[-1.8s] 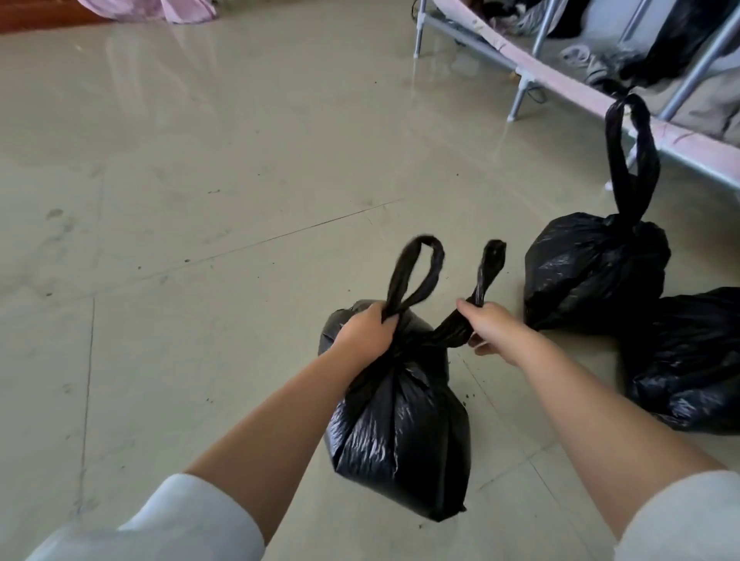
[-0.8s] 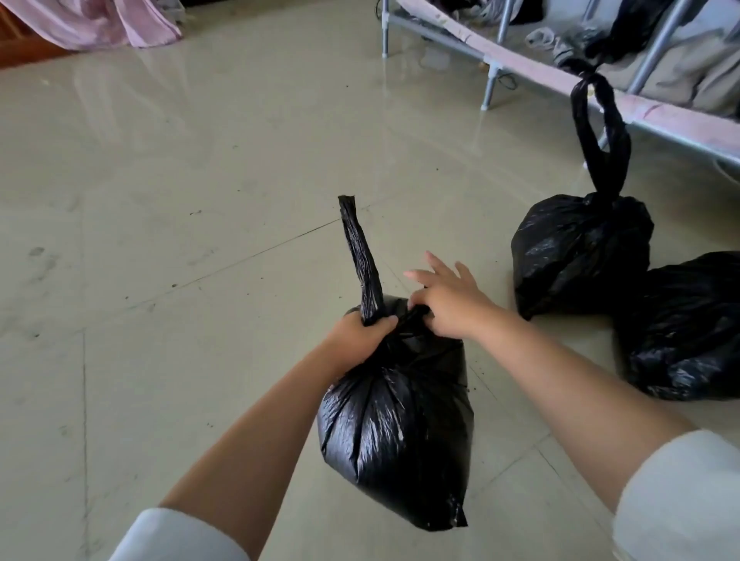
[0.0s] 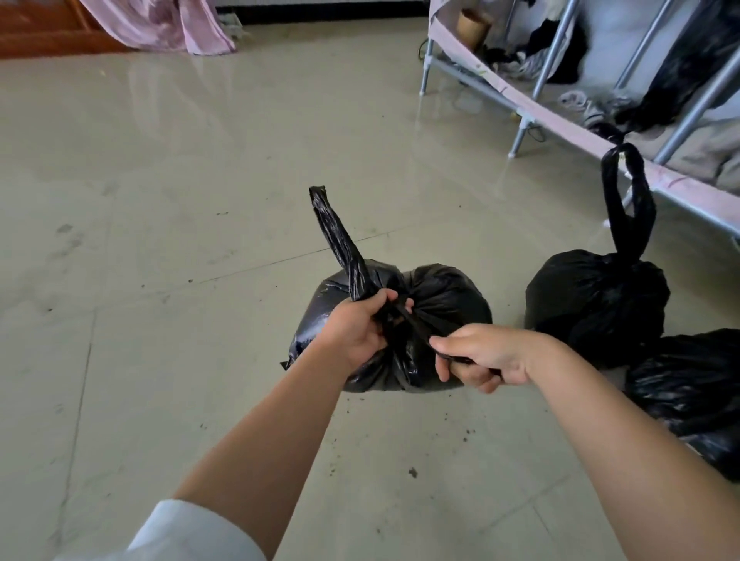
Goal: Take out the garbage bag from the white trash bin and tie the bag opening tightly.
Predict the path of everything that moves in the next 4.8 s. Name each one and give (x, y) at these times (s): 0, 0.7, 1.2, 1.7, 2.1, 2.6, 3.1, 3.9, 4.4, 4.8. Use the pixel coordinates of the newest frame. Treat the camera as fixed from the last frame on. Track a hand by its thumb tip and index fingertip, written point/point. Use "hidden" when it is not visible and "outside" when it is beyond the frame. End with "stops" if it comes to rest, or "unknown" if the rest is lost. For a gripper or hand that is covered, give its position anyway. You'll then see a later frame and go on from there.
black garbage bag: (395, 327) (394, 381) (438, 409) (418, 436) (420, 429) (408, 436) (406, 442) (393, 438) (394, 442) (432, 437)
left hand: (387, 293)/(393, 299) (396, 368)/(399, 353) (399, 360)/(403, 362) (373, 353)/(388, 350) (374, 357)/(383, 348) (388, 368)/(390, 352) (388, 381)/(385, 365) (352, 320)/(357, 338) (351, 339)/(352, 359) (451, 280)/(458, 290)
right hand: (423, 339)/(442, 375) (432, 348)/(421, 326) (429, 359)/(407, 349) (411, 372)/(398, 371) (414, 370)/(409, 375) (395, 403)/(401, 401) (407, 356)/(397, 366) (420, 379)/(413, 372) (427, 383)/(420, 377) (576, 331)/(598, 347)

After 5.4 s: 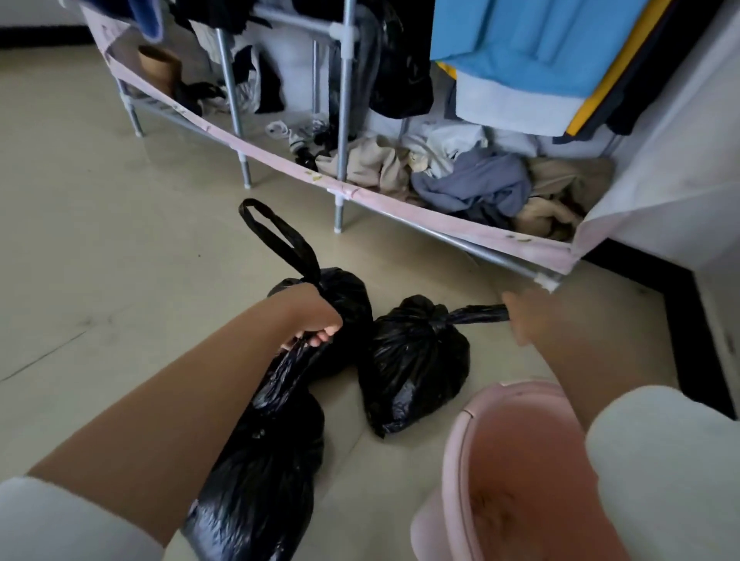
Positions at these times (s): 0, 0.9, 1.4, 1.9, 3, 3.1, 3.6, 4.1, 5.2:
black garbage bag: (257, 472) (243, 410) (220, 382) outside outside outside outside outside outside
black garbage bag: (335, 312) (335, 312) (318, 321) (135, 163) outside outside outside outside outside
black garbage bag: (413, 363) (398, 371) (392, 363) (259, 186) outside outside outside outside outside
left hand: (325, 327)/(324, 336) (254, 255)/(240, 193) (281, 249)/(283, 255) outside outside outside outside outside outside
right hand: (522, 321)/(517, 302) (346, 264)/(340, 261) (359, 249)/(349, 249) outside outside outside outside outside outside

